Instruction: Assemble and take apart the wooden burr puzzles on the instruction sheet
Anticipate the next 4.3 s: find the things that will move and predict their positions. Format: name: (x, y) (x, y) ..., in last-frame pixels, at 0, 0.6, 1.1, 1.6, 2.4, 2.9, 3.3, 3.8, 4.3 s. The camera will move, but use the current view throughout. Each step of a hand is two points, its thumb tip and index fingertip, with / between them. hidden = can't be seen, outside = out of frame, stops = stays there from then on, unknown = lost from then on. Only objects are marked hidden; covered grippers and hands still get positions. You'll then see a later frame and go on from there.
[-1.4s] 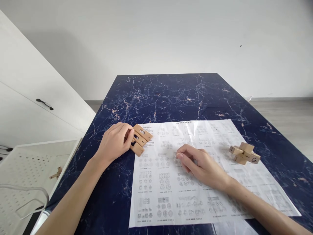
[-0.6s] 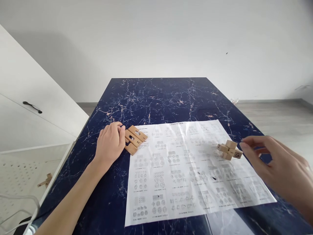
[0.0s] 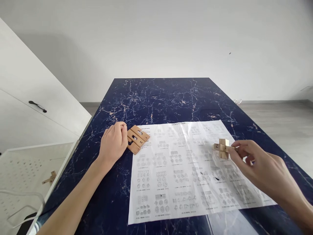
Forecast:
pale wooden block burr puzzle: (223, 149) (164, 154) (164, 157) (165, 159) (166, 159) (166, 163) stops
left hand: (125, 127)/(127, 128) (160, 159)/(160, 145) (168, 170)/(168, 152) (167, 172)/(166, 157) (167, 158)/(165, 168) (160, 152)/(167, 178) (161, 150)/(169, 177) (162, 149)/(172, 175) (162, 153)/(172, 174)
right hand: (226, 152)/(232, 150) (173, 156)/(171, 152) (173, 163)/(170, 156) (172, 164)/(171, 164) (175, 160)/(172, 156) (174, 167)/(173, 164) (174, 166)/(173, 164) stops

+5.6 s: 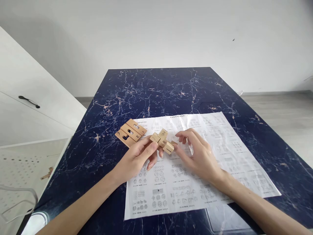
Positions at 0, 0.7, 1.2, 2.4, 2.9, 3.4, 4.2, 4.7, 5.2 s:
pale wooden block burr puzzle: (162, 141) (166, 147) (167, 136) (159, 148) (158, 151) (155, 154) (122, 149) stops
left hand: (159, 143)/(164, 151) (163, 151)/(176, 154) (143, 137)/(153, 122) (164, 160)/(155, 136) (168, 163)/(161, 138) (166, 164)/(158, 142) (135, 151)/(119, 144) (133, 154)/(115, 141) (146, 157)/(135, 141)
right hand: (175, 144)/(175, 139) (171, 153)/(177, 161) (178, 140)/(181, 145) (173, 157)/(168, 149) (172, 159)/(164, 154) (172, 156)/(165, 156) stops

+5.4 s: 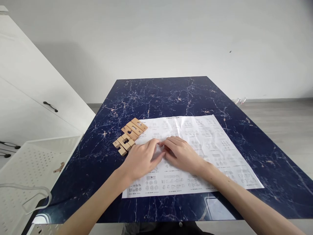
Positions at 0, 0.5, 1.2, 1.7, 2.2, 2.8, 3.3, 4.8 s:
left hand: (162, 152)/(158, 147) (165, 151)/(163, 151) (165, 151)/(162, 152) (162, 155)/(162, 156) (162, 156)/(160, 158) (162, 158)/(161, 159) (162, 158)/(161, 160) (158, 143)/(157, 134)

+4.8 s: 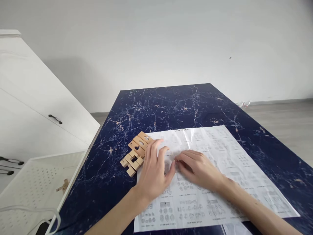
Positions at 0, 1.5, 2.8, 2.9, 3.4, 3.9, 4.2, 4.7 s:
flat notched wooden slat marked 1: (145, 138) (156, 138) (191, 159) (191, 159) (194, 172) stops
flat slotted wooden slat marked 2: (141, 144) (149, 141) (178, 158) (178, 158) (178, 157) (181, 149) (188, 149) (189, 152)
flat notched wooden slat marked 3: (136, 149) (142, 146) (167, 159) (167, 158) (166, 154) (169, 155) (176, 154) (175, 154)
left hand: (172, 161)/(170, 151) (179, 168)/(167, 142) (176, 175)/(173, 146) (175, 174)/(173, 146) (169, 159)/(167, 153) (168, 154)/(167, 164) (171, 152)/(166, 164) (170, 152)/(162, 165)
right hand: (180, 162)/(176, 165) (183, 152)/(180, 155) (186, 170)/(179, 143) (185, 170)/(178, 143) (179, 170)/(177, 147) (182, 164)/(182, 140) (193, 161)/(188, 134) (197, 169)/(185, 136)

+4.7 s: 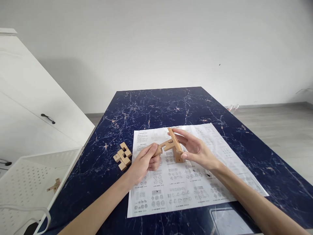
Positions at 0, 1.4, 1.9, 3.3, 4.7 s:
flat notched wooden slat marked 1: (177, 157) (177, 157) (177, 157) (174, 142) (168, 147)
flat slotted wooden slat marked 2: (176, 143) (167, 153) (166, 155) (157, 140) (154, 158)
flat notched wooden slat marked 3: (165, 147) (170, 151) (170, 151) (156, 135) (158, 152)
left hand: (160, 143)/(152, 156) (164, 148)/(162, 160) (162, 148)/(163, 161) (160, 144)/(163, 145) (167, 152)/(167, 149)
right hand: (181, 156)/(172, 130) (171, 174)/(163, 141) (169, 175)/(162, 143) (175, 145)/(174, 139) (174, 153)/(167, 150)

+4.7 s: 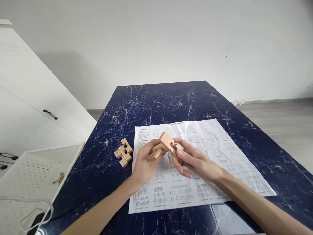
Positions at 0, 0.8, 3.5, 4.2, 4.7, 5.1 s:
flat notched wooden slat marked 1: (170, 144) (162, 152) (203, 116) (205, 121) (208, 123) (208, 123)
flat slotted wooden slat marked 2: (155, 155) (158, 163) (203, 117) (207, 124) stops
flat notched wooden slat marked 3: (159, 149) (167, 153) (206, 115) (206, 124) (211, 121) (211, 121)
left hand: (169, 149)/(169, 146) (166, 153)/(167, 145) (167, 153)/(167, 144) (167, 155)/(169, 151) (157, 153)/(158, 148) (136, 160)/(121, 138)
right hand: (176, 150)/(168, 146) (169, 158)/(168, 171) (203, 120)/(205, 133) (215, 120)/(216, 135) (180, 142)/(193, 151) (179, 142)/(192, 150)

